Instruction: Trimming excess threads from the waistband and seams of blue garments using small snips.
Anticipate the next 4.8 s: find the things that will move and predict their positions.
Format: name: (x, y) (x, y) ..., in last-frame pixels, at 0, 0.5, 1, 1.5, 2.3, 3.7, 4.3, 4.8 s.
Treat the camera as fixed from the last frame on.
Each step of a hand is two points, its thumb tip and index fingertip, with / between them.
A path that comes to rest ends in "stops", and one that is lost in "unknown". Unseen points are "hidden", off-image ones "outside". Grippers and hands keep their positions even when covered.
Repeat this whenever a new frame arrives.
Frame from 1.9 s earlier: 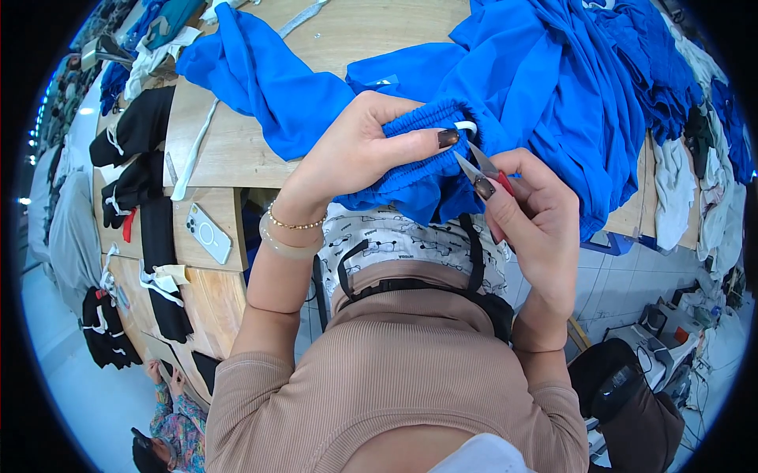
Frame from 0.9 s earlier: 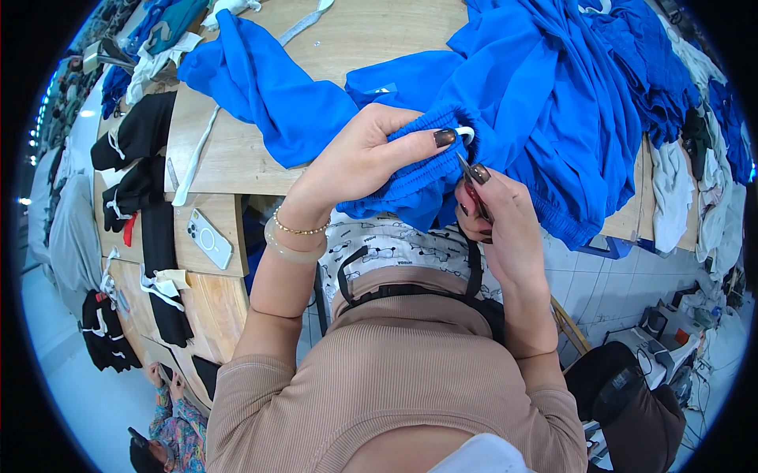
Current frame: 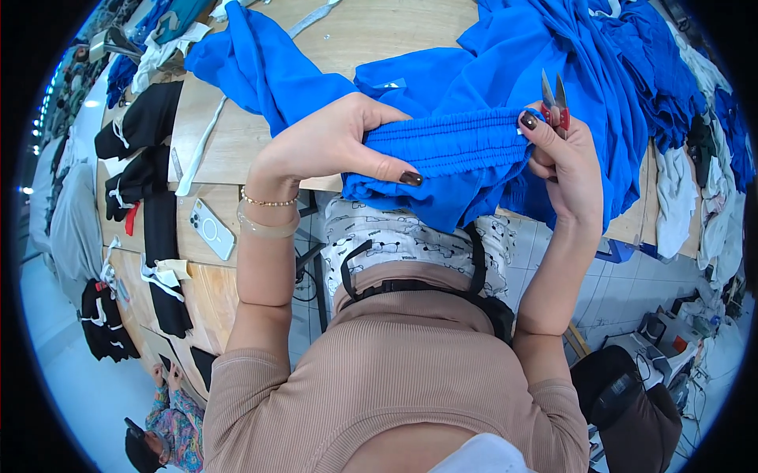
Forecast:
blue pants with white drawstring: (432, 132) (428, 128) (427, 126) (432, 126) (439, 124) (430, 125) (431, 125) (432, 116)
red-handled thread snips: (555, 114) (551, 104) (552, 102) (554, 106) (563, 107) (492, 182) stops
left hand: (406, 184)/(417, 157) (412, 161)/(400, 151) (417, 155)/(413, 147) (426, 154)/(425, 145) (428, 156)/(431, 143) (438, 155)/(434, 150) (437, 156)/(431, 149) (440, 141)/(439, 148)
right hand: (526, 119)/(520, 118) (522, 105)/(527, 118) (521, 103)/(525, 111) (522, 105)/(525, 117) (531, 105)/(532, 112) (486, 187)/(477, 184) (483, 185)/(478, 181) (485, 181)/(484, 175)

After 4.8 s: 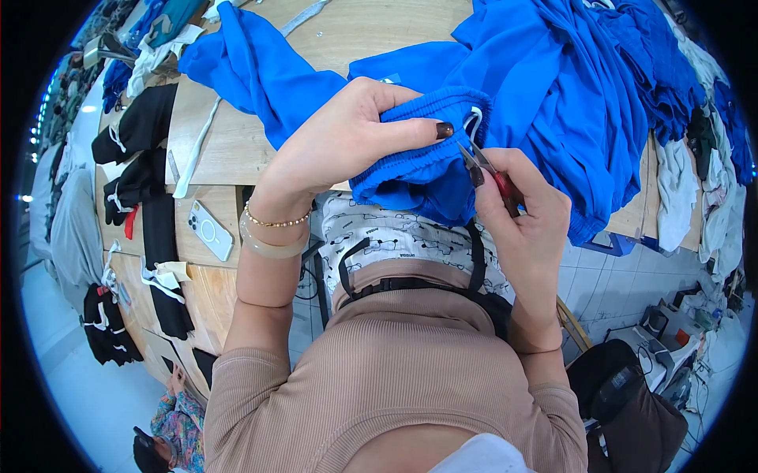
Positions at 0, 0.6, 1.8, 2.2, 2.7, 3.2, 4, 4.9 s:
red-handled thread snips: (495, 179) (480, 192) (504, 182) (494, 183) stops
left hand: (435, 137)/(434, 143) (443, 141)/(449, 138) (430, 136)/(439, 136) (433, 138)/(439, 136) (428, 145)/(419, 144) (429, 137)/(430, 141) (435, 137)/(423, 141) (432, 139)/(432, 142)
right hand: (482, 176)/(481, 170) (481, 167)/(466, 206) (511, 147)/(481, 191) (487, 177)/(477, 189) (473, 185)/(474, 198) (472, 183)/(469, 189) (474, 184)/(471, 190) (474, 182)/(478, 180)

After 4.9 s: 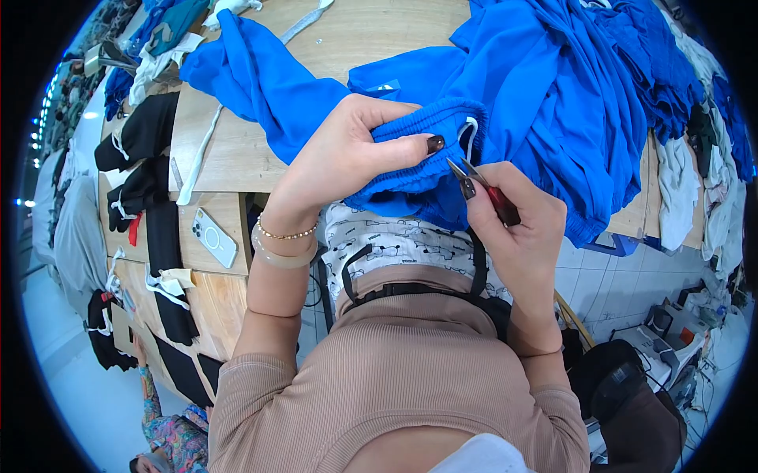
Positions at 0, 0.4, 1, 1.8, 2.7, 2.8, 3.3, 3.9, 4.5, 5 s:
red-handled thread snips: (487, 192) (485, 189) (483, 189) (486, 191) (485, 187) (485, 187) (484, 186) (500, 183) (486, 188) (528, 205)
right hand: (472, 188)/(476, 186) (471, 186)/(475, 192) (469, 187)/(474, 187) (473, 189)/(477, 194) (472, 187)/(473, 194) (472, 187)/(473, 194) (466, 184)/(469, 183) (482, 180)/(483, 179) (476, 189)/(473, 196) (482, 178)/(489, 176)

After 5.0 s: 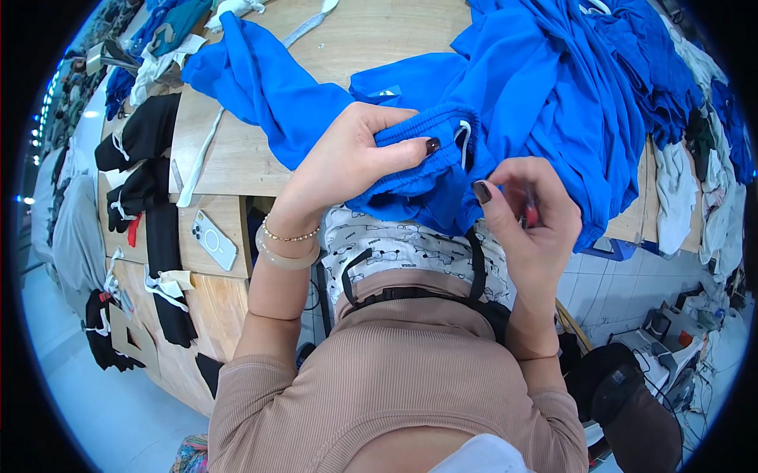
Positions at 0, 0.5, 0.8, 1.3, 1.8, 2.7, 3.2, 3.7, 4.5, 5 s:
red-handled thread snips: (527, 210) (495, 188) (491, 183) (501, 174) (542, 149) (490, 193) stops
left hand: (425, 151)/(428, 152) (428, 149)/(430, 155) (430, 151)/(430, 154) (438, 178)/(439, 166) (429, 171)/(429, 158) stops
right hand: (483, 184)/(489, 182) (476, 163)/(476, 157) (481, 160)/(484, 157) (491, 149)/(493, 151) (519, 132)/(522, 128) (478, 193)/(478, 181) (474, 192)/(474, 182) (476, 192)/(474, 180) (479, 189)/(478, 178) (478, 193)/(480, 176)

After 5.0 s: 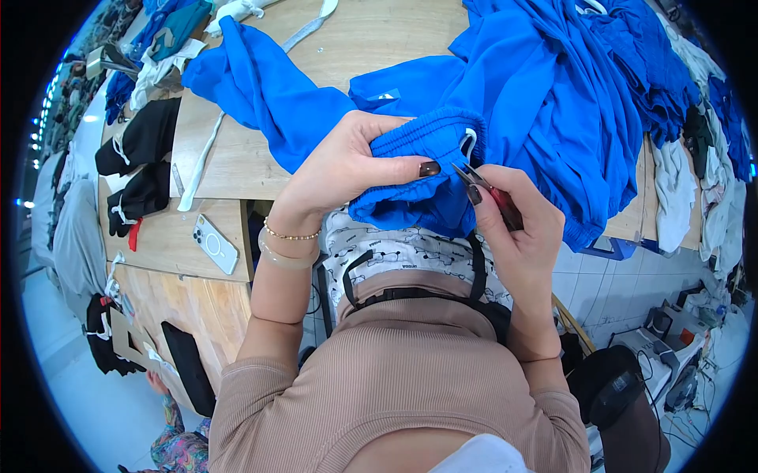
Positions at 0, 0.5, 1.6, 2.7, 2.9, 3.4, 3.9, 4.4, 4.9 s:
left hand: (426, 172)/(434, 159) (428, 164)/(445, 142) (431, 170)/(440, 158) (429, 173)/(437, 157) (429, 171)/(436, 158) (438, 167)/(444, 155) (437, 162)/(443, 153) stops

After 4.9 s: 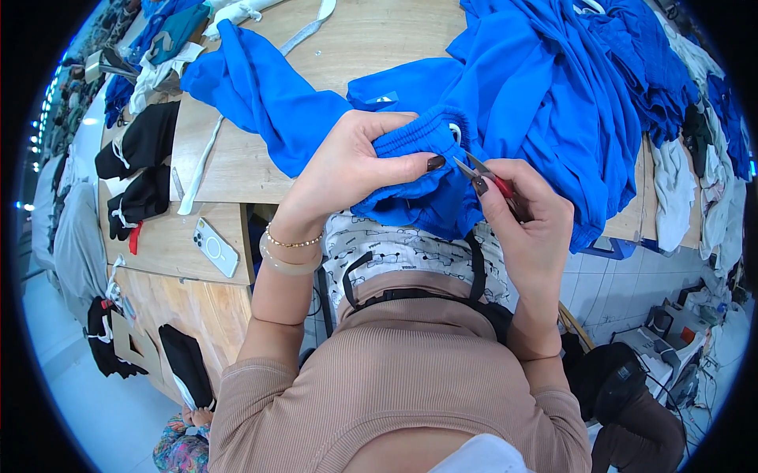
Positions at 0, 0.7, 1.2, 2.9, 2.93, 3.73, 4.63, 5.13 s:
red-handled thread snips: (496, 187) (496, 187) (498, 181) (507, 181) (508, 181) (503, 180) (493, 176) (510, 176)
left hand: (430, 164)/(436, 155) (433, 164)/(437, 153) (444, 157)/(455, 145) (442, 160)/(450, 151) (441, 159)/(449, 151) (437, 155)/(446, 145) (442, 155)/(453, 141) (443, 155)/(451, 134)

